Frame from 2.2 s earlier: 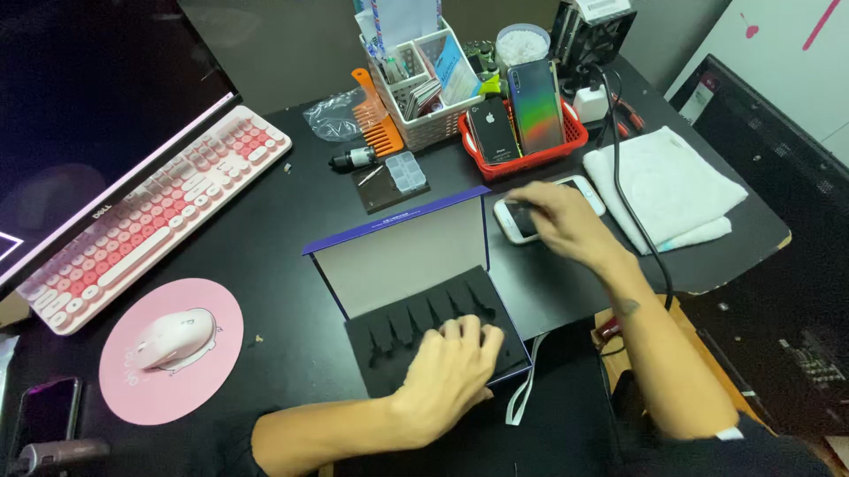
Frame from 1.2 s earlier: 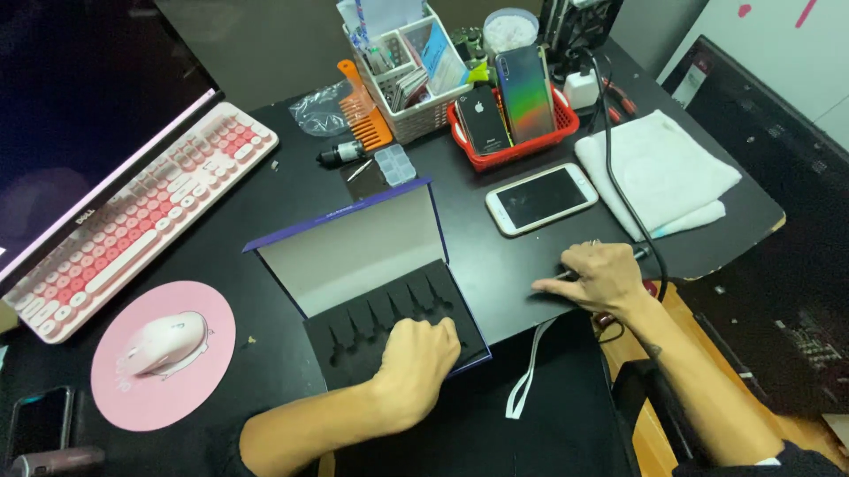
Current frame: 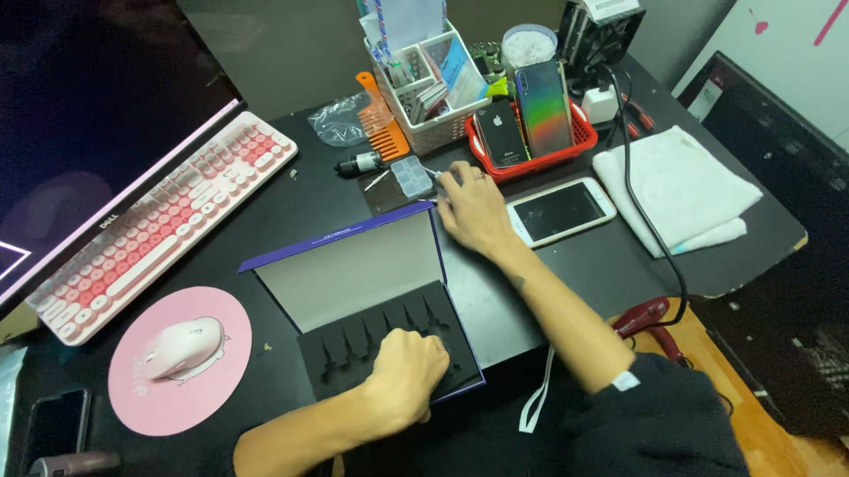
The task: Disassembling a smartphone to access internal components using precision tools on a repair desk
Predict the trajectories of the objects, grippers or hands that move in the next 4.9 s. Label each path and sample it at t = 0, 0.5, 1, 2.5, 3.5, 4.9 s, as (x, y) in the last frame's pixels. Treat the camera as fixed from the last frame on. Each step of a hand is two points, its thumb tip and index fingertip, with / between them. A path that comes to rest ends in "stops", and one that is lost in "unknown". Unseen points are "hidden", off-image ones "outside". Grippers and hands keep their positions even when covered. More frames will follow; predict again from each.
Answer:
purple screwdriver kit box: (370, 305) (370, 304) (369, 305) (434, 328) (452, 338) (706, 190)
silver precision screwdriver: (430, 201) (448, 203) (462, 196) (468, 188) stops
gray precision screwdriver: (436, 176) (444, 179) (476, 181) stops
left hand: (425, 420)/(421, 367) (425, 423)/(423, 368) (424, 427)/(417, 366) (498, 378)/(503, 314) (426, 430)/(453, 316) (564, 258)/(540, 211)
right hand: (441, 199)/(442, 183) (460, 209)/(472, 198) (488, 212)/(490, 209) (521, 273)/(505, 270) (532, 349)/(540, 385) (654, 271)/(661, 303)

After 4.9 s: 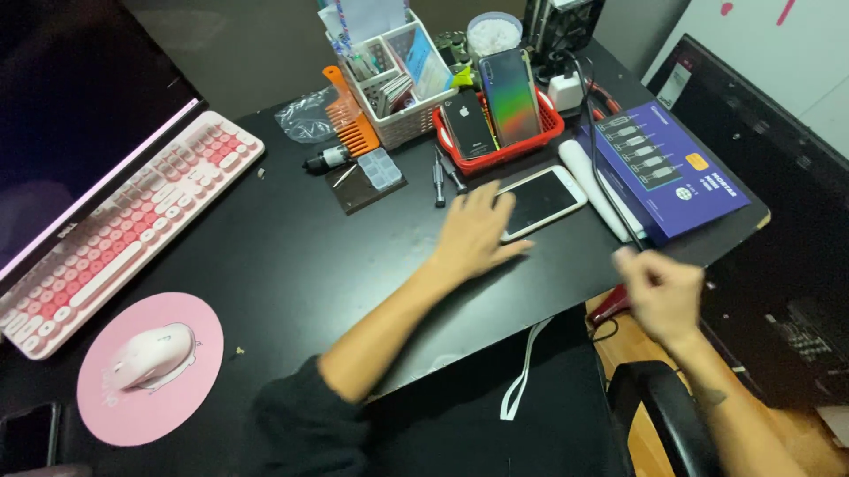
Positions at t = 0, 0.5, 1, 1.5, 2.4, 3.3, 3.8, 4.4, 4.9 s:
white smartphone in a case: (536, 201) (509, 218) (271, 215) (262, 218) (252, 221) stops
black iPhone: (470, 125) (470, 125) (470, 125) (470, 125) (480, 94) (454, 288) (463, 279) (473, 274) (465, 257)
left hand: (533, 246)/(508, 200) (516, 254)/(519, 190) (298, 226)/(251, 197) (282, 229)/(249, 194) (351, 217)/(346, 198) (446, 314)/(442, 267) (447, 279)/(439, 288) (441, 276)/(441, 273) (427, 274)/(439, 262)
right hand: (619, 255)/(627, 286) (559, 300)/(577, 325) (549, 296)/(572, 318) (529, 232)/(545, 245) (469, 121)/(495, 98) (470, 313)/(465, 277) (488, 285)/(479, 270) (499, 278)/(502, 270) (491, 256)/(488, 245)

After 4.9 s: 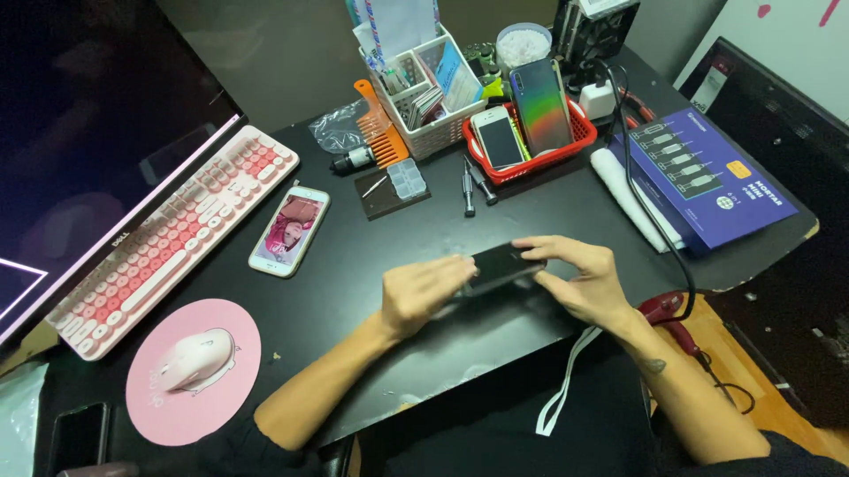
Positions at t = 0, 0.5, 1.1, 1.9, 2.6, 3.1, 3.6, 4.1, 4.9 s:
black iPhone: (499, 268) (509, 283) (509, 298) (526, 219) (525, 243) stops
white iPhone body: (499, 140) (499, 140) (499, 140) (499, 140) (488, 135) (485, 133) (465, 194) (479, 290) (471, 284)
white iPhone back cover: hidden hidden hidden hidden hidden hidden (466, 195) (483, 290) (475, 284)
left hand: (460, 284)/(472, 273) (459, 314)/(481, 303) (466, 309)/(487, 301) (439, 256)/(437, 257) (438, 258)/(435, 257) (439, 257)/(437, 255) (449, 251)/(422, 192) (481, 302)/(476, 249) (475, 292)/(460, 245)
right hand: (524, 267)/(521, 255) (541, 287)/(563, 242) (520, 323)/(529, 296) (533, 243)/(556, 223) (483, 146)/(509, 137) (474, 149)/(485, 105) (466, 207)/(459, 122) (503, 267)/(487, 239) (494, 147)/(477, 113)

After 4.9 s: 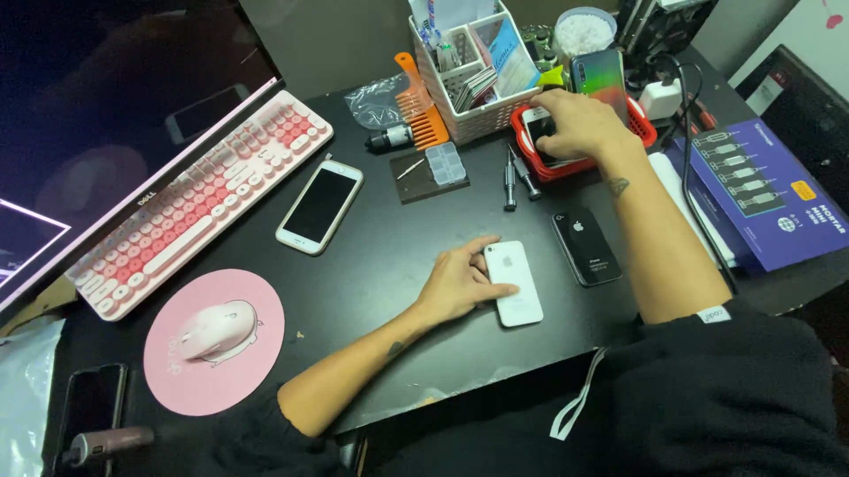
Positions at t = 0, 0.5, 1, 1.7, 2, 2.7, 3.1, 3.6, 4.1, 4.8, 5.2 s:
white iPhone body: (513, 284) (515, 281) (518, 283) (517, 283) (516, 277) (540, 293) (543, 290) (544, 303) (515, 308) stops
white iPhone back cover: (513, 284) (515, 281) (518, 282) (519, 282) (517, 276) (537, 293) (538, 290) (538, 302) (493, 274) (453, 217) (451, 219)
left hand: (515, 292)/(500, 241) (516, 288)/(504, 241) (514, 290)/(502, 245) (533, 343)/(527, 238) (523, 326)/(518, 234) (547, 340)/(548, 258) (528, 282)/(514, 249) (515, 299)/(491, 279) (479, 243)/(472, 248) (421, 227)/(427, 220) (476, 268)/(465, 242)
right hand: (546, 140)/(530, 102) (532, 150)/(553, 104) (527, 140)/(520, 106) (545, 136)/(562, 125) (525, 189)/(539, 193) (538, 308)/(531, 284) (543, 292)/(534, 268) (540, 297)/(531, 273) (543, 323)/(537, 274) (550, 332)/(535, 284) (549, 333)/(544, 281)

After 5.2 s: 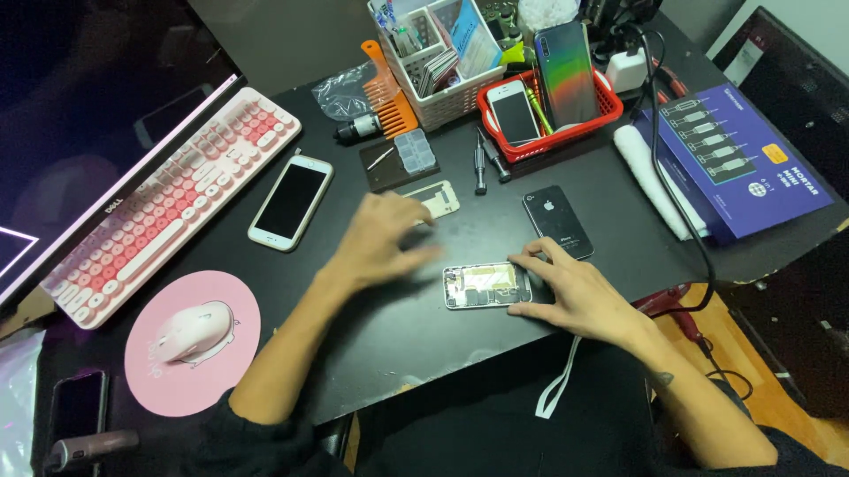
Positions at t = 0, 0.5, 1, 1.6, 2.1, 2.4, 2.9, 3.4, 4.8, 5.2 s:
silver precision screwdriver: (479, 166) (479, 166) (479, 166) (479, 166) (467, 161) (499, 246) (494, 318) (563, 270) (578, 259) (575, 258)
left hand: (442, 252)/(430, 226) (472, 311)/(475, 263) (472, 311)/(473, 261) (476, 318)/(468, 269) (470, 323)/(458, 275) (481, 281)/(480, 235) (492, 312)/(493, 306) (463, 250)/(466, 220) (382, 162)/(369, 146) (381, 166)/(378, 153)
right hand: (518, 312)/(512, 261) (515, 305)/(511, 254) (514, 307)/(511, 258) (503, 215)/(513, 208) (482, 182)/(484, 183) (509, 256)/(499, 259) (515, 322)/(490, 320) (577, 227)/(556, 251) (569, 214)/(562, 254) (567, 215)/(560, 253)

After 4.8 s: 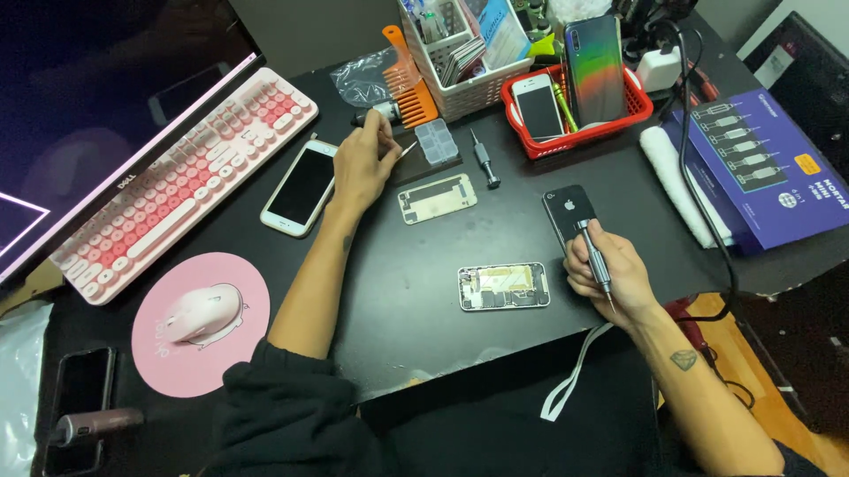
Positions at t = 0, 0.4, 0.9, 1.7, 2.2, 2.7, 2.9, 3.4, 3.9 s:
small white stick: (406, 150) (406, 145) (494, 118) hidden hidden hidden hidden hidden hidden
left hand: (399, 154)/(387, 137) (397, 158)/(396, 144) (467, 129)/(481, 116) (396, 162)/(396, 151) (396, 168)/(402, 152) (397, 169)/(405, 146) (400, 164)/(406, 148) (481, 137)/(475, 115) (563, 96)/(531, 89)

